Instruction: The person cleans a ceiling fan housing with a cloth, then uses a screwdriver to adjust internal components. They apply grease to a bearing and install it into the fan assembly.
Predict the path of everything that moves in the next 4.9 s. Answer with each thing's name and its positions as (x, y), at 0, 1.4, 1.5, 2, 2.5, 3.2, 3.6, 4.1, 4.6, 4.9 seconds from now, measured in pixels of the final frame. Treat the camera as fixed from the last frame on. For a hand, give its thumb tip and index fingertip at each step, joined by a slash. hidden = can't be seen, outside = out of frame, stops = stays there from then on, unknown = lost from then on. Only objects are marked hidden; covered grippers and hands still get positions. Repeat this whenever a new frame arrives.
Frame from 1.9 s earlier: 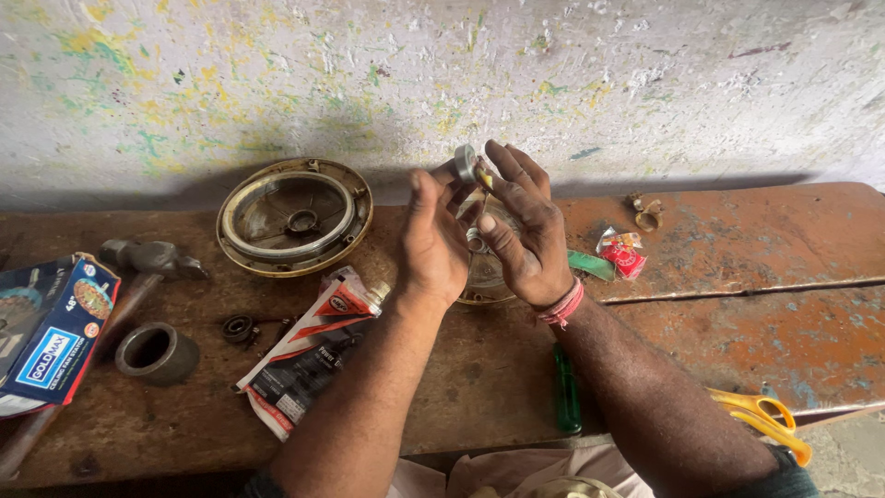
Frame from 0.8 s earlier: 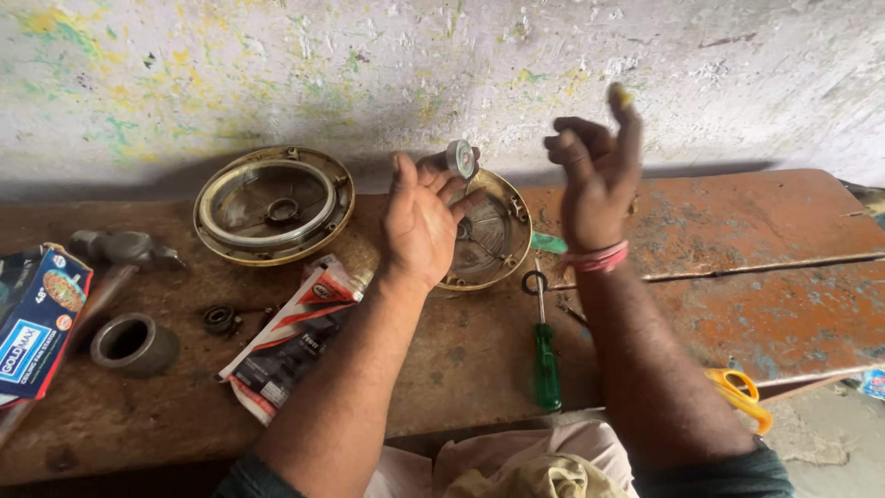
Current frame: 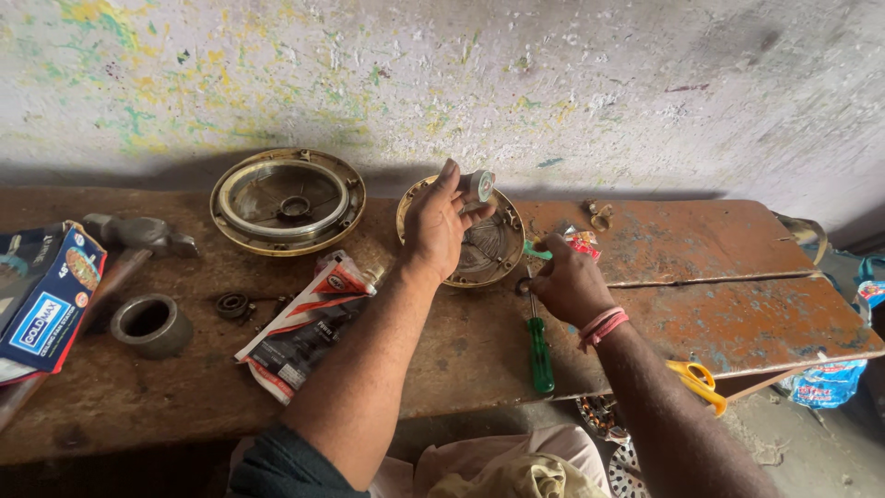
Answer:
black bearing seal ring: (524, 286) (484, 194) (484, 194) (473, 192) hidden hidden hidden hidden hidden hidden
left hand: (448, 169)/(472, 176) (464, 176)/(479, 183) (469, 183)/(480, 186) (459, 182)/(470, 180) (476, 193)/(482, 197) (474, 195)/(475, 193) (476, 197)/(479, 191) (478, 194)/(483, 187) (473, 183)/(483, 179) (475, 185)/(485, 181)
right hand: (535, 278)/(539, 248) (501, 191)/(519, 159) (499, 190)/(519, 159) (494, 182)/(496, 143) (494, 192)/(502, 154) (493, 198)/(500, 158) (496, 197)/(501, 152) (496, 195)/(509, 148) (501, 202)/(510, 142) (503, 202)/(511, 150)

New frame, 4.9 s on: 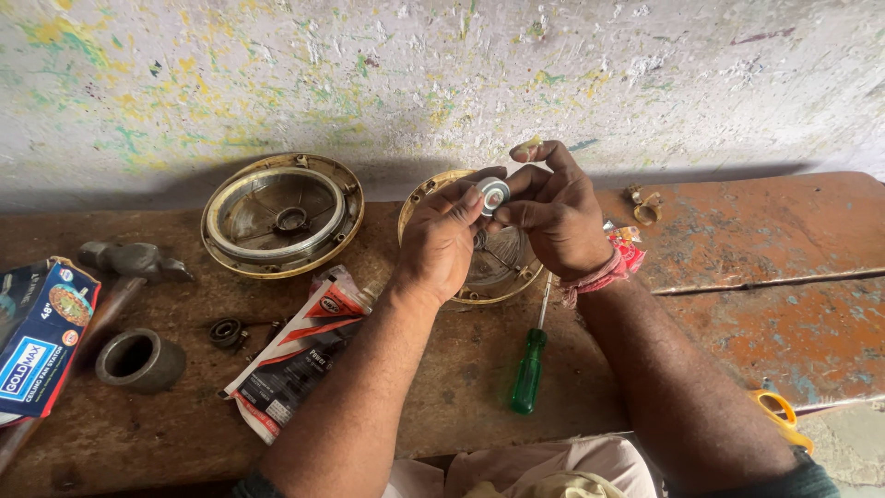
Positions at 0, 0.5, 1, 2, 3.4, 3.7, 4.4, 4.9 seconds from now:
steel ball bearing: (491, 195) (488, 189) (471, 168) (458, 164) (470, 178) (452, 164) stops
left hand: (473, 192)/(487, 187) (471, 197)/(480, 188) (413, 180)/(465, 174) (418, 175)/(455, 165) (409, 171)/(459, 181) (385, 166)/(442, 171) (401, 170)/(448, 164) (392, 169)/(445, 169)
right hand: (509, 211)/(517, 146) (496, 211)/(510, 133) (465, 237)/(489, 141) (465, 227)/(464, 176) (524, 186)/(514, 129) (477, 220)/(470, 156) (471, 216)/(472, 159) (479, 212)/(465, 173)

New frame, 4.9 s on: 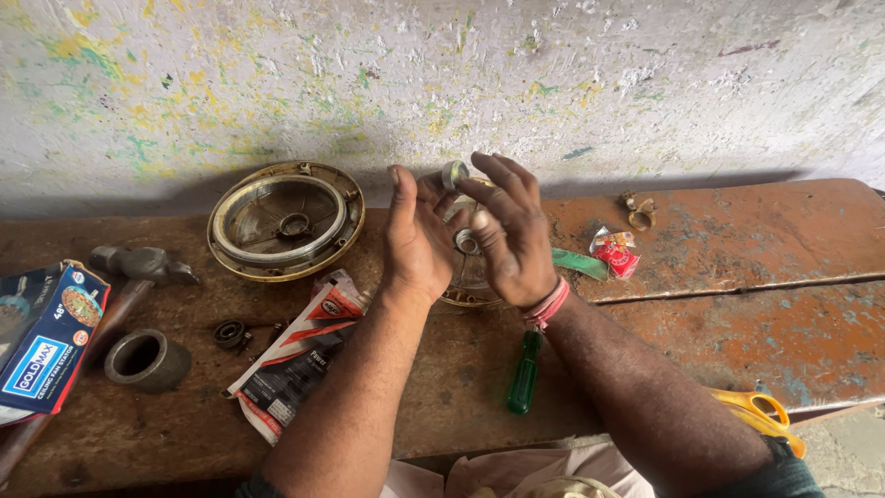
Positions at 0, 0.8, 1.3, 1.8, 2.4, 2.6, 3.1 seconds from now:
steel ball bearing: (455, 174) (452, 166) (449, 157) (447, 158) (386, 169) (308, 256) (300, 246)
left hand: (392, 177)/(444, 176) (390, 179)/(447, 169) (370, 178)/(447, 164) (375, 179)/(445, 165) (481, 284)/(379, 178) (382, 346)/(307, 253) (361, 350)/(300, 258)
right hand: (476, 217)/(463, 180) (457, 236)/(452, 203) (464, 229)/(473, 155) (461, 222)/(473, 154) (486, 198)/(511, 138) (481, 208)/(502, 145) (459, 240)/(457, 178)

